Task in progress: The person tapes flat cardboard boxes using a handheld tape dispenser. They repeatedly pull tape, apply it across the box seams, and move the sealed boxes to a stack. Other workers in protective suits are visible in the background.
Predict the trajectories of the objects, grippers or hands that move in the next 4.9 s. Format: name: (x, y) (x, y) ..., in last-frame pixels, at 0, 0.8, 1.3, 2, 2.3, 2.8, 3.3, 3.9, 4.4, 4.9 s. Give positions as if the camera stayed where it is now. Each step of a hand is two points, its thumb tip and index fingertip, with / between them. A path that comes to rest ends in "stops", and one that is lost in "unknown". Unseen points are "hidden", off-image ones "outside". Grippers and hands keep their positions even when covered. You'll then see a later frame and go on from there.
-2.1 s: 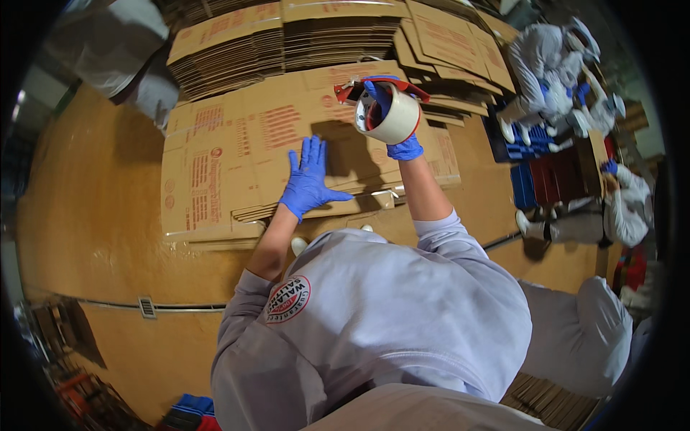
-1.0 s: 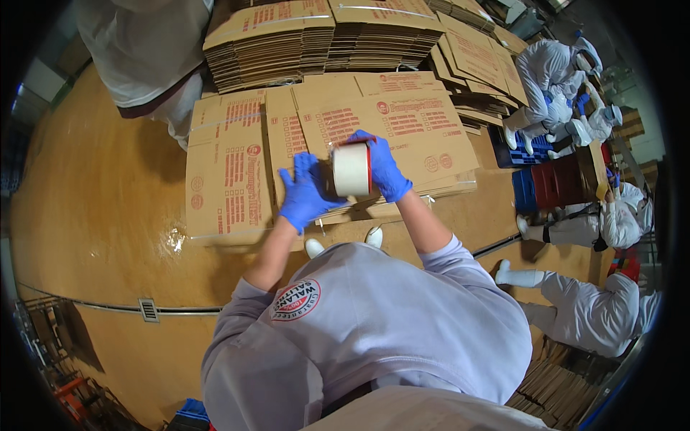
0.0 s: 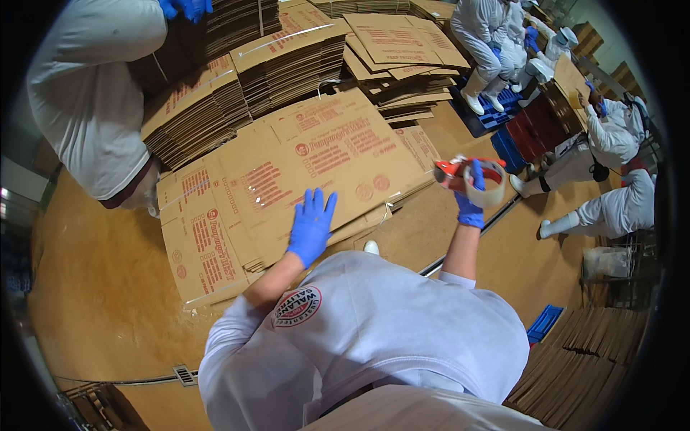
red tape dispenser with tape roll: (474, 180) (365, 137) (351, 183) (363, 154) (399, 166) (460, 162) (498, 219) (455, 172) (274, 146) (264, 191)
flat cardboard box with red print: (323, 170) (292, 173) (292, 173) (292, 173) (281, 175) (374, 59) (398, 32) (397, 39) stops
flat cardboard box with red print: hidden hidden hidden hidden hidden (346, 175) (346, 175) (322, 161) (295, 172) (295, 172)
left hand: (329, 232)/(332, 193) (341, 216)/(307, 172) (343, 215)/(310, 175) (338, 205)/(300, 171) (236, 231)/(208, 234) (262, 122)/(261, 117) (357, 45)/(356, 46) (283, 137)/(263, 121) (300, 243)/(250, 219) (301, 243)/(254, 221)
right hand: (467, 175)/(470, 159) (367, 120)/(357, 112) (346, 166)/(346, 159) (355, 151)/(352, 148) (389, 161)/(389, 154) (451, 160)/(448, 154) (497, 210)/(493, 207) (447, 167)/(447, 165) (266, 144)/(255, 132) (260, 179)/(257, 174)

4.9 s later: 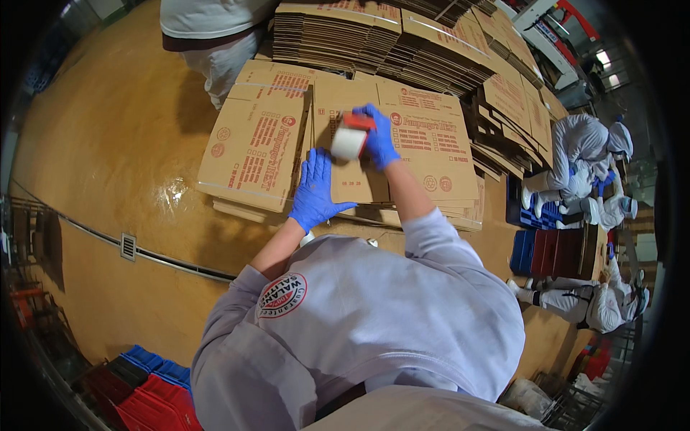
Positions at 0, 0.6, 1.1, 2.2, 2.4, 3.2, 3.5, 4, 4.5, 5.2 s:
red tape dispenser with tape roll: (351, 136) (355, 123) (357, 173) (516, 257) (505, 250) (432, 130) (431, 202) (436, 141) (452, 189) (491, 230)
flat cardboard box with red print: (390, 140) (390, 140) (390, 140) (408, 150) (446, 107) (401, 137) (401, 137) (401, 137) (401, 137) (523, 117)
left hand: (355, 202)/(328, 154) (354, 203)/(329, 153) (341, 196)/(329, 152) (377, 198)/(405, 179) (403, 68)/(435, 59) (410, 201)/(404, 150) (407, 201)/(402, 152) (419, 151)/(429, 130) (356, 130)/(336, 99) (407, 75)/(405, 66)
right hand: (356, 124)/(357, 118) (362, 101)/(359, 97) (359, 155)/(362, 148) (519, 248)/(519, 237) (508, 241)/(509, 232) (439, 119)/(437, 114) (434, 182)/(435, 175) (442, 140)/(439, 149) (451, 179)/(446, 176) (484, 228)/(486, 218)

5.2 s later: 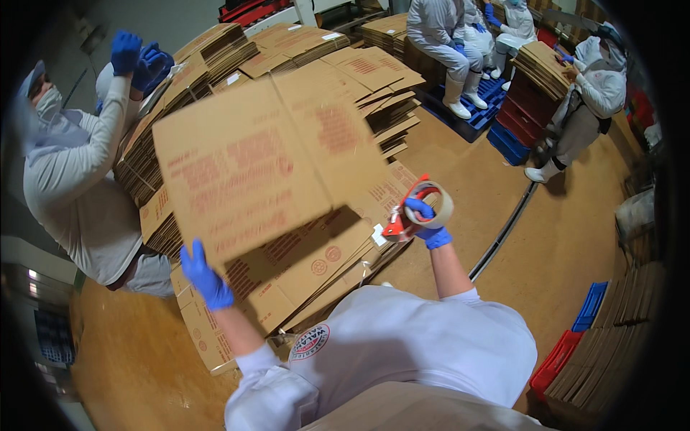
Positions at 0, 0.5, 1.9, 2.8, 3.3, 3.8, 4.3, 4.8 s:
red tape dispenser with tape roll: (419, 209) (491, 235) (325, 226) (323, 231) (325, 229) (330, 228) (327, 231) (326, 233)
flat cardboard box with red print: (264, 162) (344, 69) (337, 88) stops
left hand: (199, 240)/(197, 230) (302, 93)/(303, 89) (266, 308)/(242, 302) (256, 309)/(237, 301) (257, 309)/(240, 298) (258, 311)/(240, 302) (258, 312)/(240, 302) (231, 308)/(216, 299)
right hand: (411, 215)/(404, 207) (489, 222)/(484, 220) (317, 239)/(311, 231) (316, 240)/(311, 226) (317, 237)/(311, 225) (321, 234)/(316, 223) (320, 238)/(312, 228) (315, 238)/(311, 228)

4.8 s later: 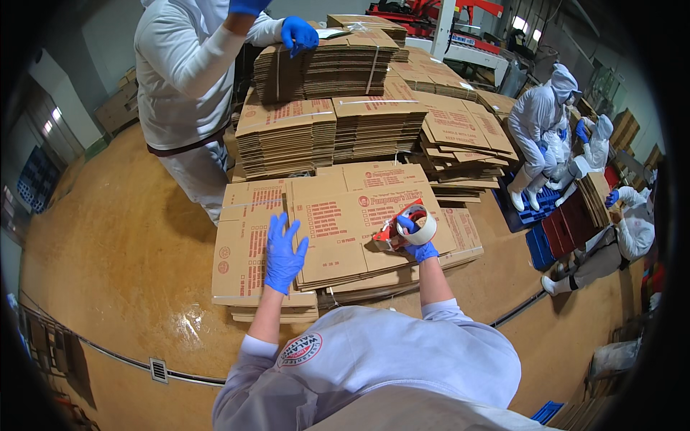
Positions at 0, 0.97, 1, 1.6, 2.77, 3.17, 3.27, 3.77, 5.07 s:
red tape dispenser with tape roll: (409, 227) (406, 229) (406, 229) (406, 226) (335, 239) (369, 221) (388, 216) (388, 214) (379, 219)
left hand: (304, 242)/(297, 225) (330, 223)/(333, 233) (330, 223)/(333, 233) (342, 245)/(337, 213) (351, 280)/(318, 242) (351, 272)/(314, 241) (351, 276)/(315, 241) (340, 285)/(322, 255) (329, 288)/(321, 258)
right hand: (398, 227)/(396, 217) (397, 232)/(393, 221) (397, 232)/(394, 221) (398, 225)/(395, 217) (333, 225)/(336, 222) (364, 220)/(360, 215) (378, 212)/(373, 211) (381, 210)/(377, 208) (373, 218)/(369, 209)

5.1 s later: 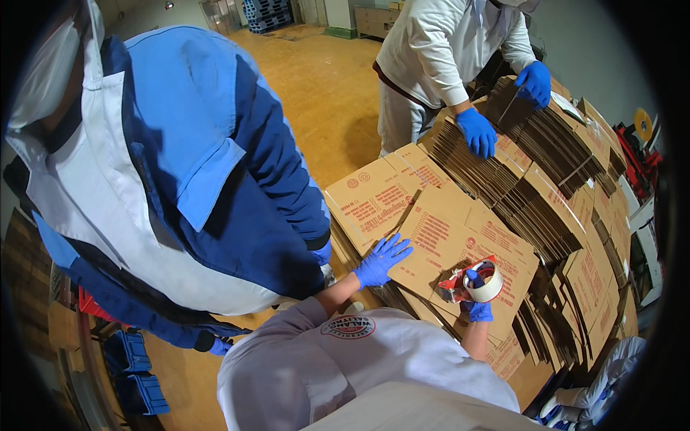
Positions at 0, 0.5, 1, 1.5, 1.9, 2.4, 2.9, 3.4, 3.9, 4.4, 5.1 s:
red tape dispenser with tape roll: (474, 280) (468, 286) (486, 293) (552, 349) (538, 363) (521, 305) (478, 253) (486, 269) (494, 280) (518, 286) (491, 266)
flat cardboard box with red print: (458, 253) (458, 253) (458, 253) (501, 225) (496, 230) (467, 253) stops
left hand: (392, 273)/(413, 249) (388, 274)/(408, 252) (390, 273)/(411, 252) (461, 204)/(437, 146) (474, 144)/(447, 102) (441, 316)/(458, 277) (329, 359)/(370, 362) (400, 246)/(402, 225) (423, 283)/(422, 260) (439, 304)/(446, 273) (419, 281)/(428, 270)
right hand: (472, 274)/(477, 266) (464, 279)/(471, 270) (481, 290)/(483, 285) (564, 342)/(550, 324) (547, 348)/(536, 337) (516, 290)/(524, 280) (481, 240)/(476, 239) (491, 256)/(483, 252) (501, 266)/(495, 262) (521, 274)/(519, 268) (496, 253)/(493, 248)

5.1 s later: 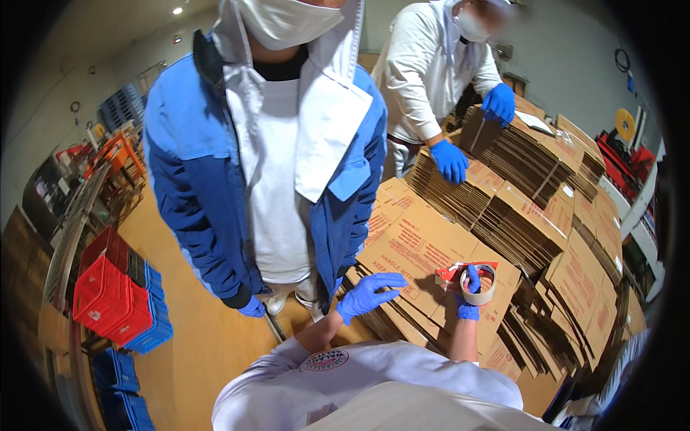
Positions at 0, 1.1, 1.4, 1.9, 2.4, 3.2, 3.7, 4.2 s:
red tape dispenser with tape roll: (470, 281) (470, 302) (472, 304) (483, 312) (490, 337) (508, 430) (512, 392) (468, 297)
flat cardboard box with red print: (433, 264) (433, 264) (433, 264) (433, 264) (438, 275) (594, 293) (584, 294) (584, 294)
left hand: (395, 294)/(403, 284) (429, 321)/(439, 286) (430, 320)/(440, 284) (426, 309)/(429, 274) (368, 252)/(365, 244) (576, 272)/(575, 272) (515, 252)/(519, 259) (371, 298)/(377, 289)
right hand: (473, 269)/(470, 265) (479, 291)/(482, 288) (476, 296)/(480, 293) (483, 308)/(482, 305) (486, 330)/(491, 325) (516, 422)/(510, 415) (515, 381)/(507, 377) (466, 283)/(460, 282)

